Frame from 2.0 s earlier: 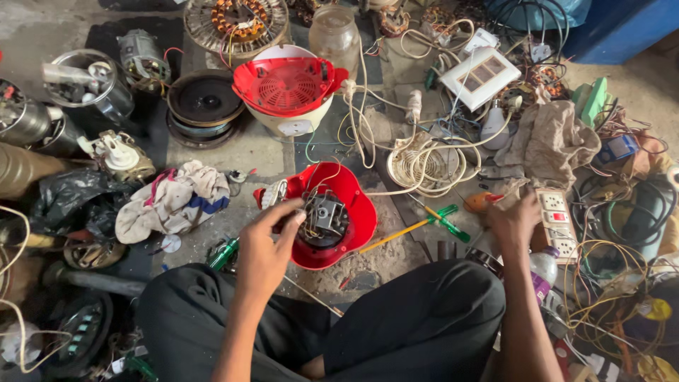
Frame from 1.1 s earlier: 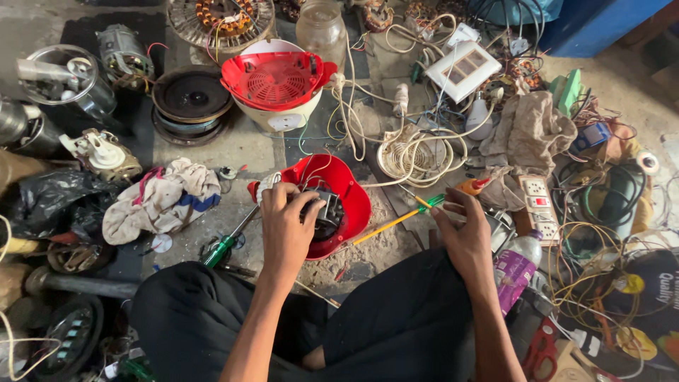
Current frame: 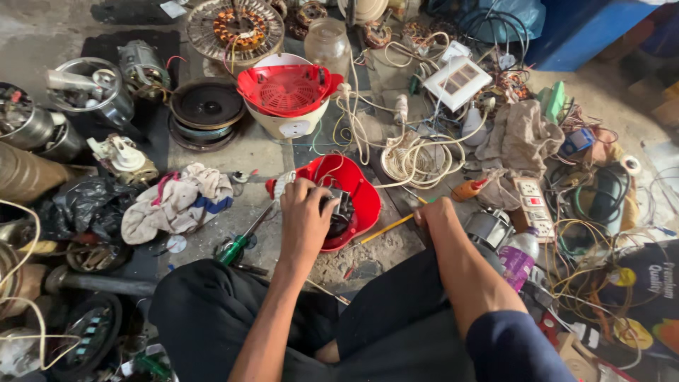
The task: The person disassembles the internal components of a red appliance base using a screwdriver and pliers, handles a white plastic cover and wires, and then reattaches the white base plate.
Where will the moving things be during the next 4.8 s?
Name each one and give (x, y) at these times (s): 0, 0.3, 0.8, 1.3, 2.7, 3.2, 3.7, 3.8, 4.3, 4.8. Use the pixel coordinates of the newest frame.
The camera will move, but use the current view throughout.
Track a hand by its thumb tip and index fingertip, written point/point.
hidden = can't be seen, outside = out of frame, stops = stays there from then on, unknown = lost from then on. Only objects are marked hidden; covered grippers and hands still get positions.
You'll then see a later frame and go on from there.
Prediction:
green-handled screwdriver with short yellow shaft: (425, 203) (425, 203) (444, 181) (360, 168) (344, 171) (349, 171) (341, 171) (341, 171) (351, 172) (341, 171)
right hand: (431, 194)/(428, 200) (436, 198)/(436, 204) (441, 183)/(467, 171) (357, 174)/(366, 155) (334, 180)/(335, 164) (335, 181)/(346, 178) (336, 184)/(338, 176) (335, 183)/(337, 175) (336, 180)/(332, 170) (331, 183)/(330, 176)

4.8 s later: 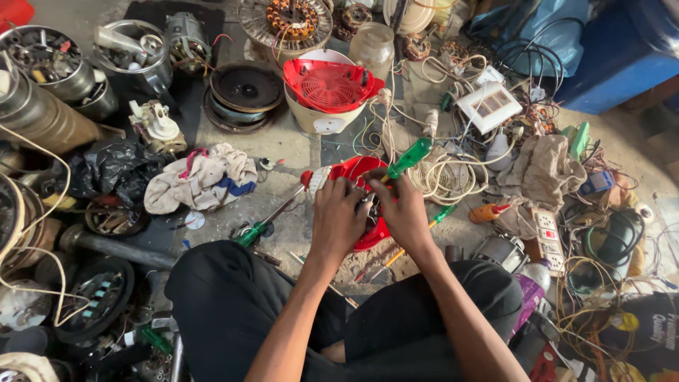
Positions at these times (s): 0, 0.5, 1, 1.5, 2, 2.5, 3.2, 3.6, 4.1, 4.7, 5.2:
red appliance base with motor: (360, 202) (359, 202) (359, 205) (367, 196) (367, 188) (366, 186) (360, 189) stops
green-handled screwdriver with short yellow shaft: (390, 174) (392, 175) (423, 170) (432, 151) (431, 140) (435, 139) (431, 141) (429, 142) (430, 143) (425, 140) (411, 129)
left hand: (369, 205)/(364, 192) (368, 207)/(363, 193) (316, 230)/(313, 220) (323, 217)/(339, 225) (319, 212)/(334, 208) stops
right hand: (374, 184)/(373, 177) (377, 185)/(380, 180) (405, 176)/(403, 176) (416, 155)/(417, 157) (415, 144)/(414, 146) (421, 143)/(417, 144) (414, 147)/(411, 146) (413, 149)/(411, 146) (412, 149)/(410, 147) (409, 148)/(407, 146) (396, 139)/(395, 141)

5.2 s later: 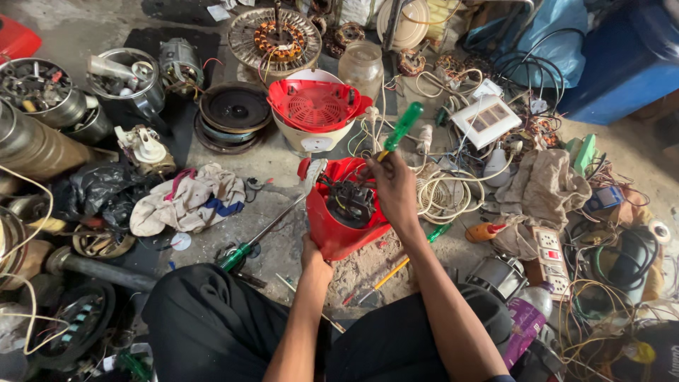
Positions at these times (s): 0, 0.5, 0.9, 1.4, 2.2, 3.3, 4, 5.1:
red appliance base with motor: (347, 207) (346, 206) (347, 206) (345, 206) (345, 206) (344, 206) (343, 208) (331, 228)
green-handled screwdriver with short yellow shaft: (386, 151) (387, 151) (390, 151) (387, 149) (387, 149) (386, 154) (384, 161) (360, 194)
left hand: (307, 231)/(322, 230) (304, 231)/(320, 228) (304, 231)/(320, 230) (303, 231)/(320, 230) (304, 232)/(319, 228) (304, 231)/(319, 234) (304, 230)/(318, 229) (344, 233)/(328, 213)
right hand: (371, 161)/(371, 163) (367, 159)/(374, 162) (370, 160)/(378, 161) (371, 160)/(370, 165) (371, 160)/(370, 163) (369, 165)/(370, 168) (368, 172)/(368, 173) (348, 207)/(350, 203)

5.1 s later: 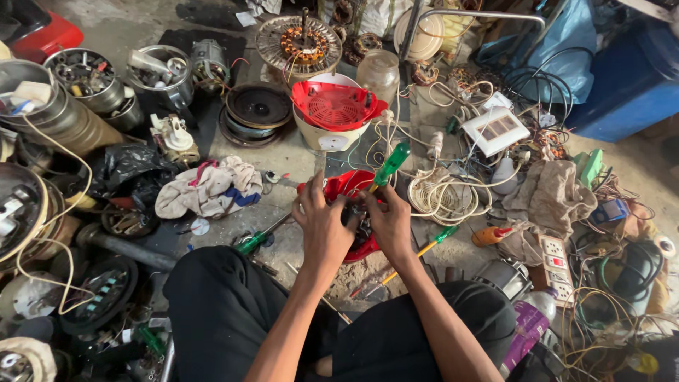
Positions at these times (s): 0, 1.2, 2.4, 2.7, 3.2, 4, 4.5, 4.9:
red appliance base with motor: (347, 214) (348, 213) (349, 210) (348, 211) (349, 212) (364, 221) stops
left hand: (359, 219)/(345, 200) (359, 212)/(350, 198) (359, 217)/(357, 198) (361, 213)/(357, 196) (360, 214)/(356, 201) (391, 184)/(391, 166) (382, 188)/(386, 179) (384, 191)/(380, 178)
right hand: (364, 195)/(367, 192) (365, 193)/(367, 189) (366, 192)/(370, 187) (365, 193)/(368, 188) (366, 193)/(370, 191) (383, 254)/(397, 240) (376, 370)/(378, 344) (429, 351)/(423, 315)

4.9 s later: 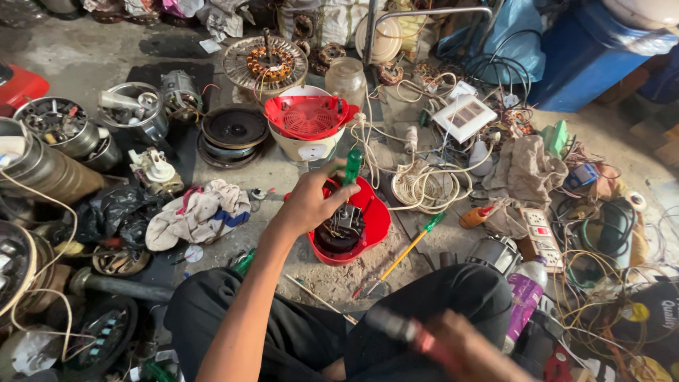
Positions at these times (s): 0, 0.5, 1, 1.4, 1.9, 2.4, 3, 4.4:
green-handled screwdriver with short yellow shaft: (348, 187) (348, 189) (344, 186) (343, 186) (343, 186) (343, 187) (342, 186) (261, 231)
red-handled pliers: (422, 340) (386, 197) (376, 193) (375, 196) (375, 196) (376, 198) (378, 207) (358, 196)
left hand: (356, 189)/(351, 176) (354, 190)/(350, 178) (352, 187)/(350, 175) (352, 187)/(350, 172) (351, 188)/(348, 173) (350, 189)/(347, 175) (349, 187)/(344, 180) (322, 237)/(286, 211)
right hand: (428, 334)/(417, 300) (394, 209)/(386, 187) (380, 207)/(382, 181) (381, 207)/(380, 186) (381, 207)/(374, 187) (381, 210)/(385, 189) (390, 214)/(405, 202) (368, 202)/(379, 165)

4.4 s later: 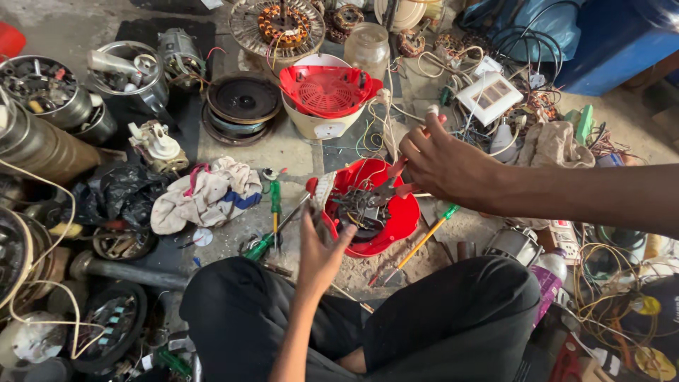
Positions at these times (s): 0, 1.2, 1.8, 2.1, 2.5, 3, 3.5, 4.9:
red-handled pliers: (397, 185) (386, 184) (403, 201) (405, 197) (403, 198) (407, 198) (407, 203) (459, 221)
left hand: (353, 226)/(309, 195) (340, 229)/(313, 200) (339, 228)/(313, 199) (340, 229)/(314, 200) (339, 226)/(311, 200) (378, 259)/(370, 249) (380, 253)/(373, 249) (346, 259)/(336, 244)
right hand: (409, 192)/(423, 151) (397, 199)/(415, 170) (437, 216)/(427, 190) (424, 211)/(423, 187) (431, 207)/(427, 190) (419, 212)/(425, 179) (412, 216)/(429, 185) (472, 241)/(467, 222)

